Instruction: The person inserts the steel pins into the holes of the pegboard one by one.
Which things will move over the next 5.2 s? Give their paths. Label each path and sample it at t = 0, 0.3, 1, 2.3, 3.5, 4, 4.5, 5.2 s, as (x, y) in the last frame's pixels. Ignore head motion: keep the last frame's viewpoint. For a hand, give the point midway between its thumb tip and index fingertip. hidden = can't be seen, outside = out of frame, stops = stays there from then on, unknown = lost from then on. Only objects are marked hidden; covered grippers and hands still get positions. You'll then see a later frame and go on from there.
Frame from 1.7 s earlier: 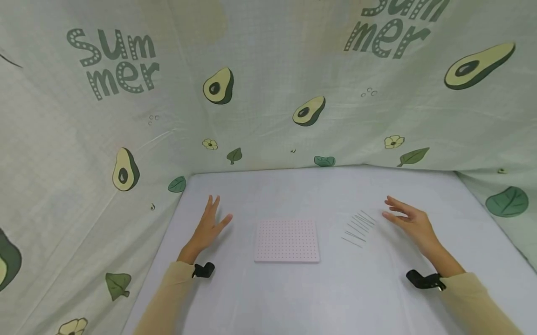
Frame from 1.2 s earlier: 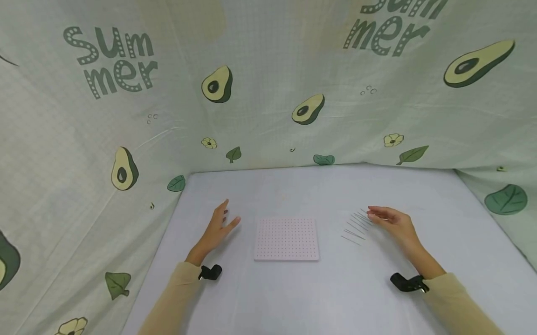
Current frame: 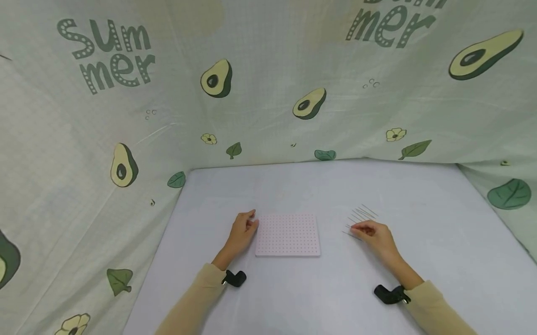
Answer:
thin steel pin: (351, 235) (351, 235) (351, 235) (351, 236) (349, 236) (348, 229) (340, 220) (309, 215)
right hand: (357, 232) (356, 233) (355, 237) (356, 239) (356, 240) (355, 232) (346, 223) (313, 212)

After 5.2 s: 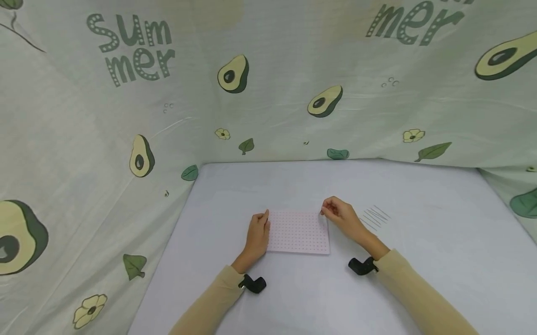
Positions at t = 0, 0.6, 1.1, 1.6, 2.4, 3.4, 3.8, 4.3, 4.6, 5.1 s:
thin steel pin: (321, 213) (297, 210) (286, 212) (278, 217) stops
right hand: (325, 211) (301, 210) (288, 211) (279, 216) (277, 219) (295, 209) (311, 203) (334, 202) (350, 205) (365, 220)

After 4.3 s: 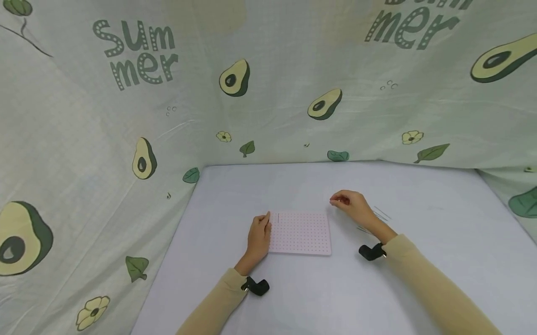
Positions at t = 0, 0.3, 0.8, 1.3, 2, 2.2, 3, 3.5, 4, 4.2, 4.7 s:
right hand: (334, 203) (350, 206) (365, 221) (370, 230) (370, 232) (370, 233) (371, 234) (372, 234) (371, 234) (371, 234) (371, 227)

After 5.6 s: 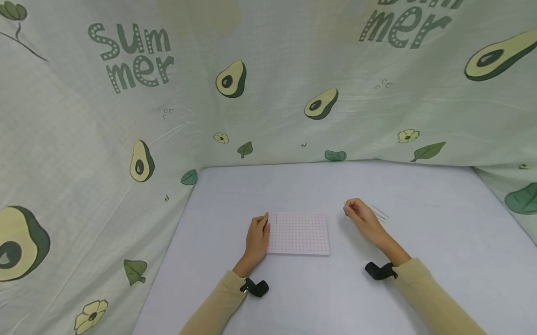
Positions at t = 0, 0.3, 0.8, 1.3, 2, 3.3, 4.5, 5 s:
thin steel pin: (346, 214) (332, 210) (312, 206) (295, 208) (281, 214) stops
right hand: (349, 211) (336, 207) (316, 202) (298, 207) (283, 215) (281, 219) (302, 209) (326, 201)

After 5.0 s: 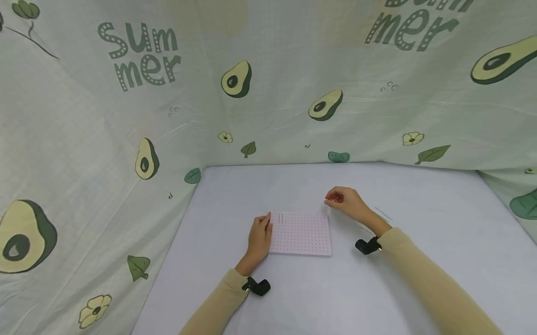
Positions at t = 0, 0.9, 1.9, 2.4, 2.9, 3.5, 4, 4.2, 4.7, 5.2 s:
right hand: (329, 203) (368, 217) (375, 228) (373, 229) (373, 231) (372, 232) stops

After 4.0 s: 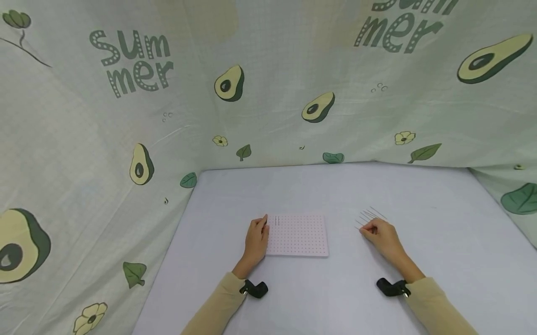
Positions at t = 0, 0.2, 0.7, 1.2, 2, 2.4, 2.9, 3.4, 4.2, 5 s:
thin steel pin: (362, 231) (362, 231) (362, 230) (362, 230) (361, 222) (350, 220) (324, 214) (303, 214) (285, 217) (282, 219)
right hand: (367, 233) (368, 233) (368, 234) (369, 234) (368, 223) (354, 218) (330, 212) (306, 213) (287, 215) (284, 218)

